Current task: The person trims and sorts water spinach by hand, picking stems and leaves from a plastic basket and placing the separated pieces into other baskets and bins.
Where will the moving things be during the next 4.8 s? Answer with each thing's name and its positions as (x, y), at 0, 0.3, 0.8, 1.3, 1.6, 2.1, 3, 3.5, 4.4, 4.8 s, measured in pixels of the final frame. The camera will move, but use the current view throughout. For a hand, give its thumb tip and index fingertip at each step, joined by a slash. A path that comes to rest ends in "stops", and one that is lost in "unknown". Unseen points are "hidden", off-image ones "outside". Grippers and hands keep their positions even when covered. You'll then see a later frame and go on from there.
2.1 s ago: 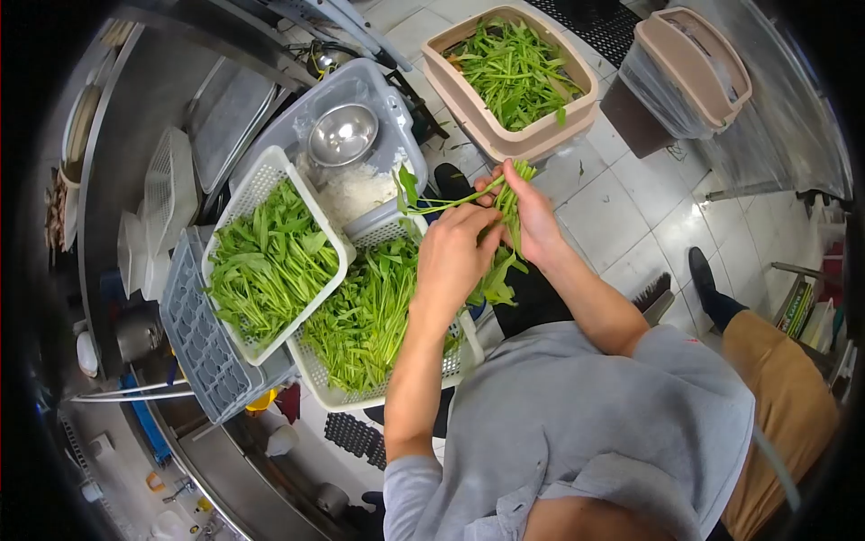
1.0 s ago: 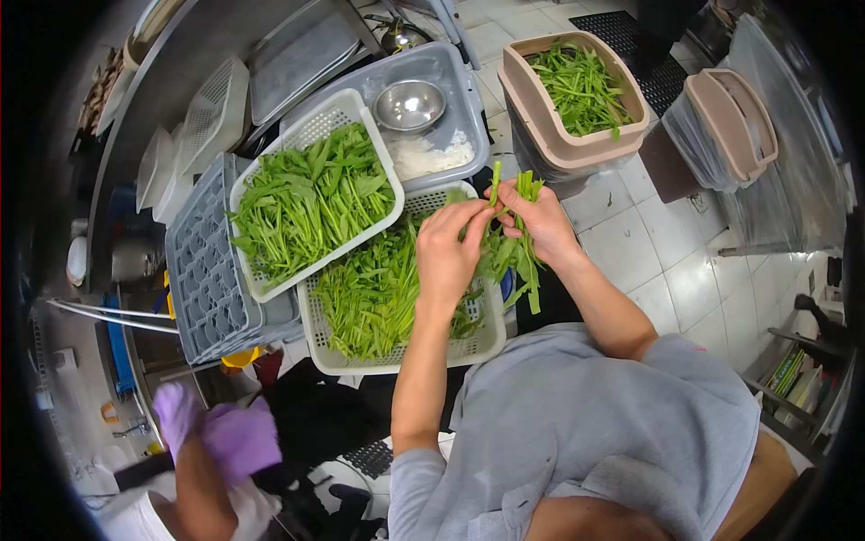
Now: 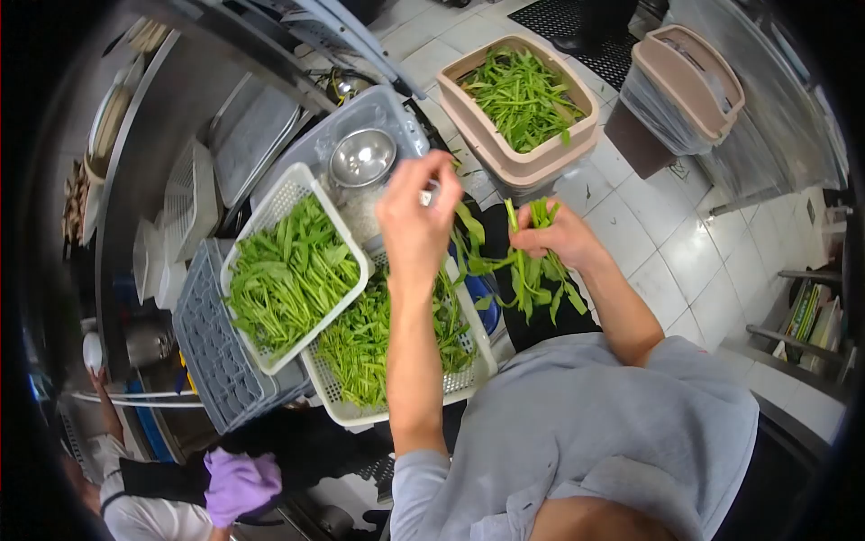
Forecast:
bunch of water spinach: (541, 250) (568, 239) (529, 234) (457, 277) (454, 283) (475, 266) (403, 318) (414, 326) (378, 332) (368, 337)
water spinach stalk: (515, 250) (545, 231) (490, 230) (440, 297) hidden hidden hidden hidden hidden hidden
water spinach stalk: hidden hidden hidden hidden hidden hidden (351, 341) (304, 388) (305, 365) (338, 349)
left hand: (451, 170)/(448, 157) (523, 41)/(499, 10) (494, 239)/(501, 231) (425, 301)/(438, 283) (382, 345)/(398, 322) (403, 357)/(399, 349) (358, 376)/(352, 369) (329, 390)/(326, 379) (325, 398)/(329, 386) (345, 385)/(337, 377)
right hand: (510, 238)/(519, 232) (561, 199)/(555, 205) (510, 196)/(498, 193) (436, 233)/(433, 252) (444, 218)/(435, 238) (462, 202)/(449, 204) (378, 334)/(356, 328) (396, 356)/(380, 350) (366, 355)/(340, 352) (361, 380)/(330, 380)

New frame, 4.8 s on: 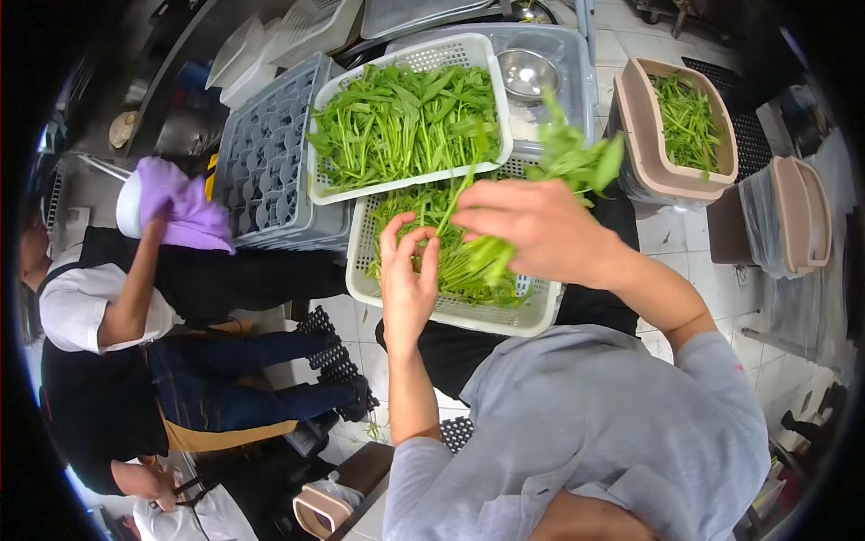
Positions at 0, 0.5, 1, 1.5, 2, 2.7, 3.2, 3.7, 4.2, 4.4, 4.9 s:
bunch of water spinach: (541, 196) (543, 218) (723, 248) (733, 246) (737, 198) (684, 192) (688, 192) (775, 193) (705, 193) (681, 189) (644, 186)
water spinach stalk: (453, 203) (490, 245) (687, 205) (692, 239) (603, 219) (621, 184) (635, 189) (761, 123) hidden hidden hidden
left hand: (433, 244)/(430, 231) (476, 265)/(473, 249) (665, 155)/(673, 140) (711, 225)/(709, 222) (625, 199)/(627, 206) (528, 178)/(548, 178) (595, 199)/(595, 162) (489, 224)/(486, 207) (467, 258)/(463, 252) (463, 259)/(457, 251) (461, 265)/(455, 256)
right hand: (490, 238)/(465, 216) (506, 259)/(495, 245) (707, 212)/(709, 199) (738, 207)/(731, 205) (721, 163)/(722, 153) (675, 146)/(675, 150) (671, 145)/(671, 154) (794, 150)/(791, 146) (684, 166)/(686, 156) (654, 165)/(657, 155) (615, 172)/(618, 161)

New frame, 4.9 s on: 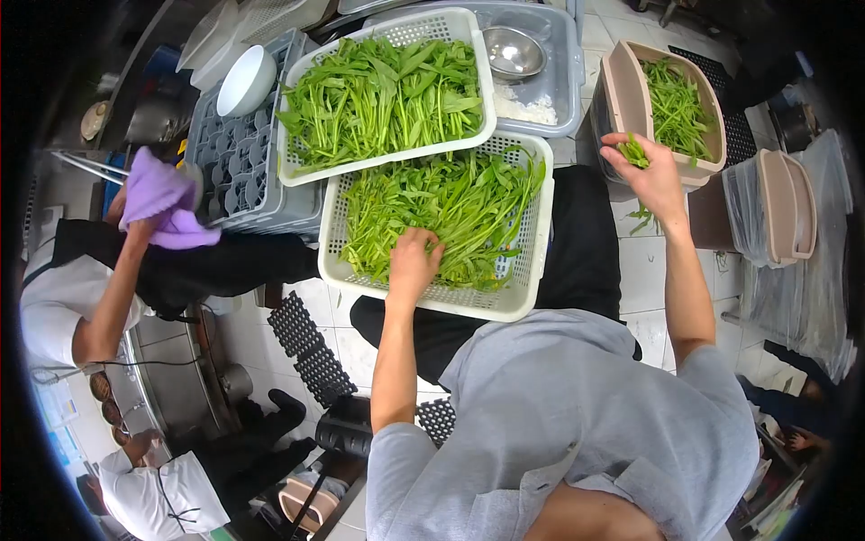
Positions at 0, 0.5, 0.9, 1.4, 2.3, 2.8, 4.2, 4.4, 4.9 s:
bunch of water spinach: (637, 169) (596, 169) (512, 204) (521, 211) (746, 262) (713, 229) (663, 200) (661, 205) (516, 197)
water spinach stalk: hidden (429, 209) (447, 222) (565, 218) (729, 225) (687, 192) hidden hidden hidden
left hand: (439, 247)/(433, 238) (395, 247)/(389, 240) (421, 231)/(418, 215) (464, 257)/(462, 235) (735, 144)/(734, 105) (556, 163)/(559, 155) (419, 239)/(414, 235) (399, 236)/(393, 223) (393, 250)/(395, 240)
right hand: (607, 153)/(609, 142) (550, 168)/(547, 154) (490, 227)/(457, 215) (493, 249)/(479, 233) (776, 241)/(771, 231) (743, 199)/(733, 188) (687, 160)/(671, 157) (653, 162)/(657, 150) (470, 231)/(448, 217)

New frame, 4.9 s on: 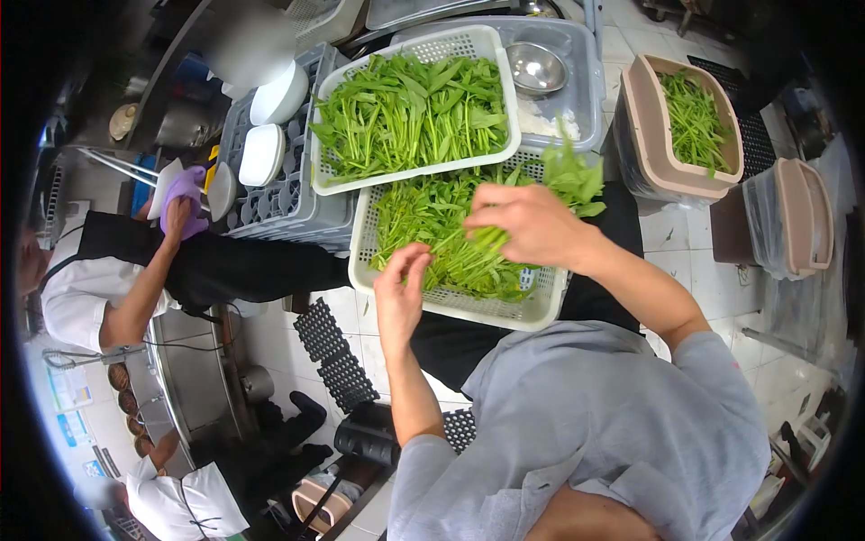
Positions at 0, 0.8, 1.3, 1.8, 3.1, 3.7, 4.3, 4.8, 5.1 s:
bunch of water spinach: (538, 210) (534, 234) (524, 240) (592, 240) (593, 223) (610, 222) (617, 224) (562, 214) (524, 224)
water spinach stalk: hidden hidden hidden hidden hidden hidden (473, 237) (462, 238) (456, 249)
left hand: (422, 258)/(424, 249) (475, 277)/(471, 267) (486, 280)/(482, 271) (499, 213)/(498, 195) (438, 281)/(438, 269) (465, 258)/(462, 253) (458, 255)/(453, 255) (428, 251)/(428, 245) (429, 250)/(432, 243)
right hand: (495, 241)/(475, 227) (506, 266)/(490, 253) (507, 281)/(495, 273) (576, 204)/(574, 204) (589, 172)/(582, 173) (623, 169)/(618, 168) (620, 173)/(617, 170) (507, 234)/(503, 220) (490, 251)/(476, 238)

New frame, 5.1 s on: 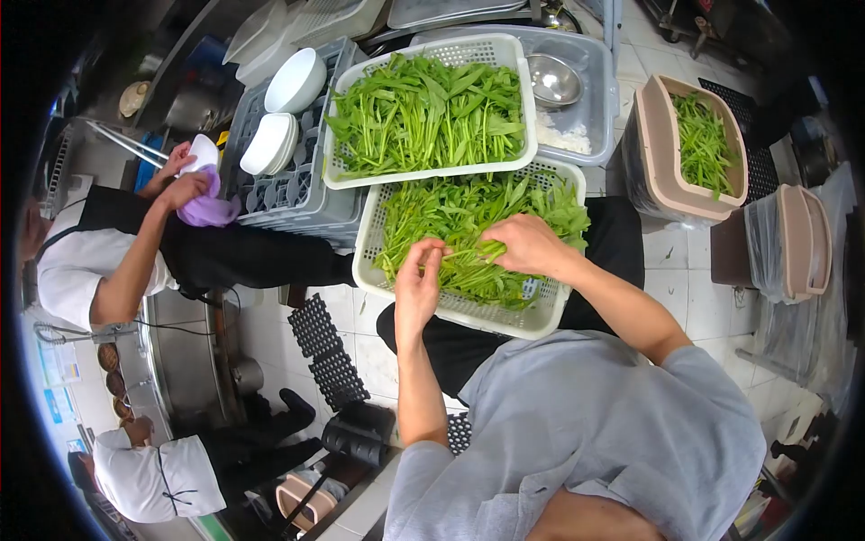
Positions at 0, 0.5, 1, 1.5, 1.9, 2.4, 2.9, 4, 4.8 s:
bunch of water spinach: (534, 233) (536, 237) (586, 243) (627, 250) (647, 252) (643, 231) (620, 240) (531, 221) (577, 206)
water spinach stalk: (466, 253) (503, 241) (541, 229) (606, 210) (626, 217) hidden hidden hidden hidden
left hand: (440, 251)/(443, 245) (481, 269)/(479, 259) (434, 201)/(436, 194) outside (640, 145)/(637, 135) (486, 271)/(483, 264) (498, 274)/(494, 266) (467, 254)/(467, 240) (464, 236)/(457, 226)
right hand: (499, 257)/(486, 243) (504, 274)/(494, 260) (580, 200)/(572, 201) (642, 205)/(628, 204) (667, 213)/(654, 213) (674, 186)/(662, 188) (615, 194)/(611, 192) (501, 258)/(486, 240) (559, 157)/(550, 166)

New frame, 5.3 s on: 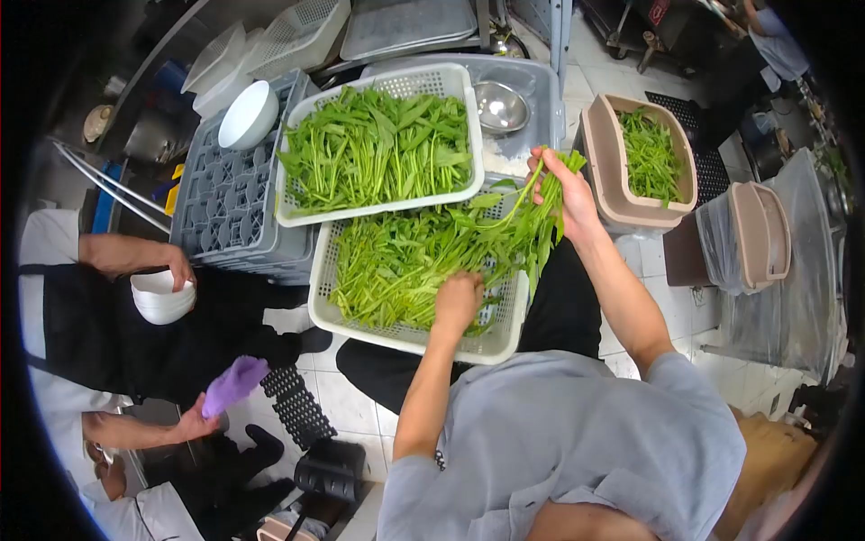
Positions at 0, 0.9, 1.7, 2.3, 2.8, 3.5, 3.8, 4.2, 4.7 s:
bunch of water spinach: (543, 210) (516, 263) (534, 268) (515, 249) (518, 245) (541, 237) (569, 250) (597, 235) (565, 221)
water spinach stalk: hidden (452, 237) (465, 231) (455, 273) (457, 265) (519, 237) (546, 226) (579, 211) (492, 222)
left hand: (482, 288)/(478, 280) (450, 264)/(441, 254) (437, 268)/(431, 262) (450, 284)/(449, 270) (453, 278)/(447, 267) (413, 233)/(416, 223) (663, 115)/(661, 77) (573, 213)/(573, 201) (499, 203)/(505, 207)
right hand: (547, 152)/(531, 154) (474, 257)/(474, 246) (487, 275)/(484, 261) (482, 277)/(465, 263) (481, 274)/(466, 258) (529, 200)/(524, 203) (574, 203)/(561, 205) (608, 184)/(594, 183) (536, 176)/(535, 173)

